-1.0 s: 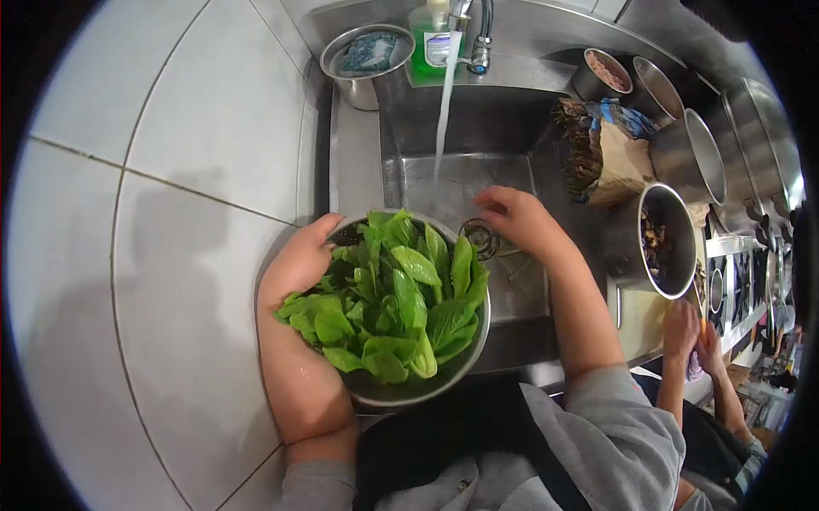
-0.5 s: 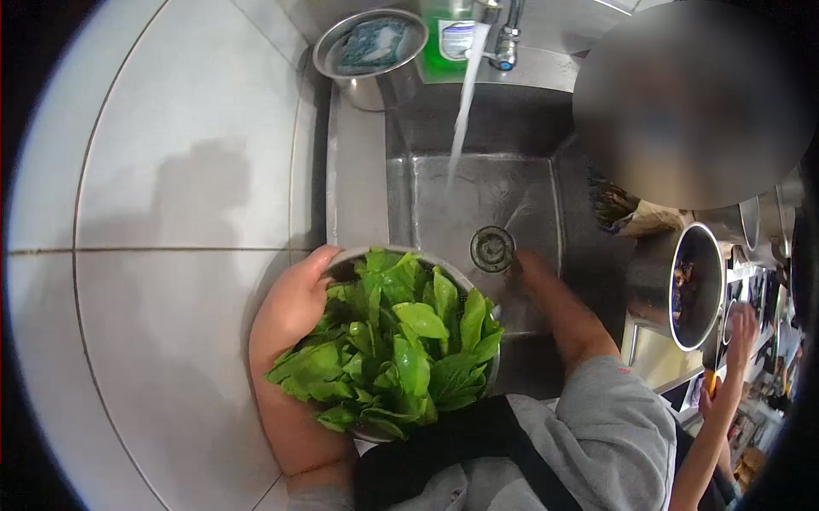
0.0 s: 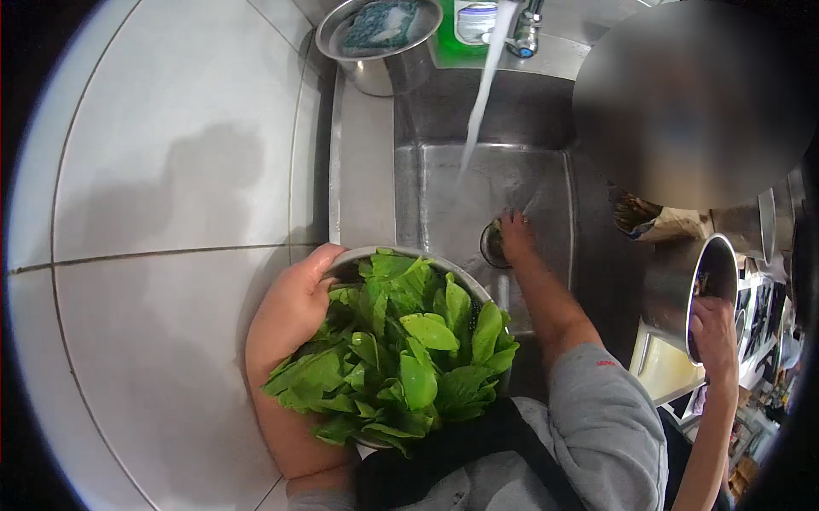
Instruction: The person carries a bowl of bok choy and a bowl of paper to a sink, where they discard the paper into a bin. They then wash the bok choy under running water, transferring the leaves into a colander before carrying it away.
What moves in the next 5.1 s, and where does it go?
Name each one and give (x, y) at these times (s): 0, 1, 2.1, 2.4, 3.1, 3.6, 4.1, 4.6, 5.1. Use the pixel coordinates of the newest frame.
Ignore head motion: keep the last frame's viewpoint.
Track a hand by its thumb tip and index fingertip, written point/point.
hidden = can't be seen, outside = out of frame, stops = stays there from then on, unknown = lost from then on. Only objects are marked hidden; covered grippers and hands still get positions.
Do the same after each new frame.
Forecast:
steel colander of bok choy: (399, 345) (396, 353) (421, 424) (435, 420) (410, 391) (434, 395) (461, 399) (405, 353) (403, 385)
round metal sink strainer: (496, 244) (503, 245) (460, 237) (484, 285) outside outside outside outside (512, 287)
bok choy scraps: hidden (512, 252) (454, 221) (477, 234) (581, 487) outside hidden hidden hidden
left hand: (333, 280)/(347, 260) (337, 282)/(351, 259) (340, 392)/(353, 355) (367, 387)/(381, 346) (416, 389)/(437, 362) (538, 414)/(562, 388) (549, 389)/(580, 357) (354, 313)/(364, 269) (324, 332)/(336, 299)
right hand: (503, 238)/(505, 213) (519, 232)/(521, 222) (492, 206)/(491, 199) (518, 234)/(506, 229) (598, 490)/(598, 474) outside (444, 495)/(448, 493) outside (541, 261)/(548, 251)

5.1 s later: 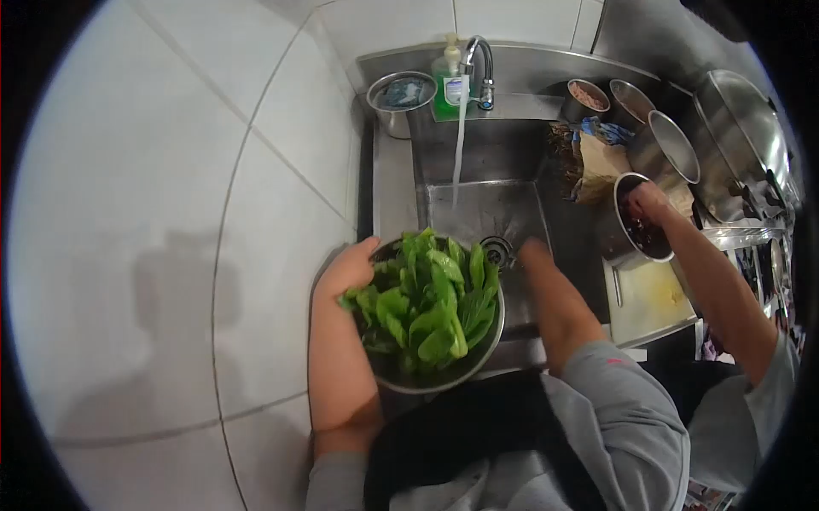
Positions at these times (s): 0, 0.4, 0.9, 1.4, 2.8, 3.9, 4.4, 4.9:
steel colander of bok choy: (426, 310) (426, 297) (426, 302) (423, 305) hidden outside outside outside
empty steel pot: (665, 148) (665, 148) (665, 148) (680, 158) (345, 430) hidden hidden hidden
left hand: (371, 261)/(379, 242) (373, 250)/(375, 243) (371, 253)/(372, 247) (369, 254)/(375, 244) (359, 354)/(348, 341) outside outside outside
right hand: (523, 252)/(528, 245) (500, 152)/(503, 143) (469, 95)/(476, 90) (638, 98)/(651, 91) outside unknown

